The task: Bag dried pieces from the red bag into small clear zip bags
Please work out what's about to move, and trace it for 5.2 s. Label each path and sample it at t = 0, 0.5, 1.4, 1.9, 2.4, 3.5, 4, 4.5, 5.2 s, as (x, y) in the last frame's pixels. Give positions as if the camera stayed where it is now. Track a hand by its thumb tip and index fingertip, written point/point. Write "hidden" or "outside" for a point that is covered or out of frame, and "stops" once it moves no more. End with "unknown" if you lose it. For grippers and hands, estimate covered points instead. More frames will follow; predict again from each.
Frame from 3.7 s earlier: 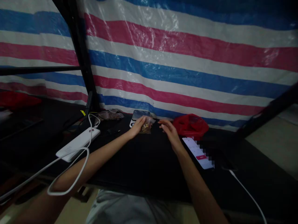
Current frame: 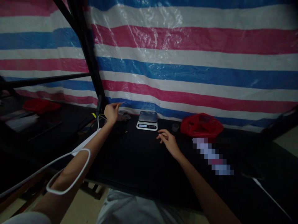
red plastic bag: (201, 126) (201, 126) (201, 126) (201, 126) (201, 126) (201, 126) (202, 127) (200, 127) (187, 128)
left hand: (120, 104)/(119, 105) (149, 125)/(154, 124) (135, 121)/(139, 120) (137, 121)/(140, 121) (138, 122)/(140, 122) (140, 123)/(141, 123) stops
right hand: (159, 135)/(158, 133) (159, 138)/(154, 135) (163, 136)/(158, 133) (162, 137)/(157, 134) (163, 137)/(158, 134) (162, 138)/(158, 137) (180, 129)/(181, 123) (185, 132)/(185, 124) (174, 130)/(173, 124)

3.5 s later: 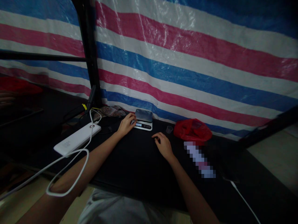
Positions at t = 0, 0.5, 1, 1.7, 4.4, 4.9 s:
red plastic bag: (192, 131) (195, 132) (193, 132) (182, 131) (182, 128) (181, 129)
small clear zip bag: hidden hidden hidden hidden (113, 112) (158, 137)
left hand: (136, 122)/(137, 122) (136, 121)/(136, 123) (136, 122)/(136, 123) (135, 122)/(137, 123) (111, 112)/(110, 113) (158, 132)/(155, 132)
right hand: (157, 139)/(153, 138) (176, 133)/(177, 127) (179, 135)/(180, 128) (170, 133)/(169, 126) (177, 135)/(172, 132) (167, 133)/(163, 132)

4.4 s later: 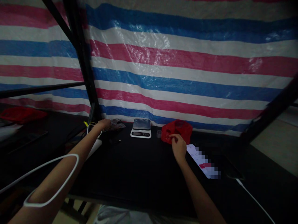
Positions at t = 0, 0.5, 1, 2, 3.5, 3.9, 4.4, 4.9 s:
small clear zip bag: (112, 125) (156, 142) (156, 148) (152, 142) (169, 128) (182, 120) (178, 127) (172, 130)
left hand: (110, 126)/(109, 126) (154, 138)/(152, 139) (157, 144)/(154, 146) (153, 145)/(155, 148) (163, 124)/(164, 123) (176, 126)/(174, 120) (167, 129)/(166, 128) (159, 118)/(162, 115)
right hand: (174, 138)/(169, 137) (163, 138)/(161, 137) (157, 142)/(156, 142) (156, 144)/(153, 147) (173, 129)/(171, 127) (186, 120)/(185, 118) (182, 126)/(180, 124) (175, 129)/(172, 126)

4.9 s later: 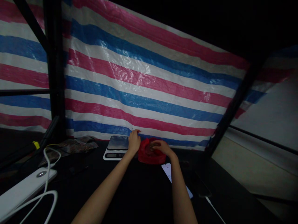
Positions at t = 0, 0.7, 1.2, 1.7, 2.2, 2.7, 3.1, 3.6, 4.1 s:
left hand: (139, 136)/(142, 133) (152, 148)/(148, 144) (148, 144)/(147, 144) (146, 143)/(146, 144) (146, 143)/(146, 144) (144, 142)/(145, 143) (144, 141)/(146, 142) (144, 146)/(144, 144) (144, 145)/(144, 144)

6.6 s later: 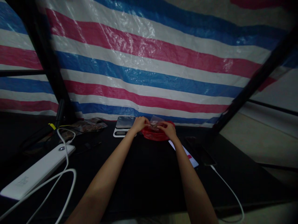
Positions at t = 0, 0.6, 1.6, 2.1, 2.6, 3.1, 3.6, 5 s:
small clear zip bag: (156, 123) (158, 122) (156, 121) (155, 121) (156, 121) (155, 121) (151, 120) (133, 133)
left hand: (150, 125)/(149, 125) (151, 122)/(150, 122) (150, 122)/(148, 122) (150, 123)/(148, 123) (150, 123)/(148, 123) (151, 123)/(149, 123) (151, 122)/(149, 114) (132, 141)/(130, 143)
right hand: (158, 126)/(158, 124) (157, 129)/(158, 128) (157, 127)/(157, 128) (157, 127)/(157, 127) (157, 126)/(156, 126) (157, 126)/(157, 126) (155, 126)/(154, 126) (138, 139)/(138, 139)

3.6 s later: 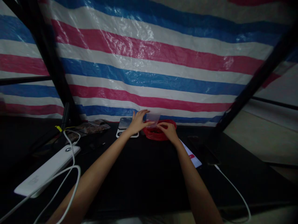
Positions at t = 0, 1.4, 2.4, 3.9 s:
small clear zip bag: (153, 119) (135, 133) (139, 138) (138, 145)
left hand: (152, 121)/(150, 114) (134, 141)/(133, 143) (134, 142)/(132, 145) (134, 146)/(136, 146)
right hand: (157, 126)/(156, 126) (140, 139)/(140, 139) (141, 142)/(141, 141) (139, 145)/(138, 145)

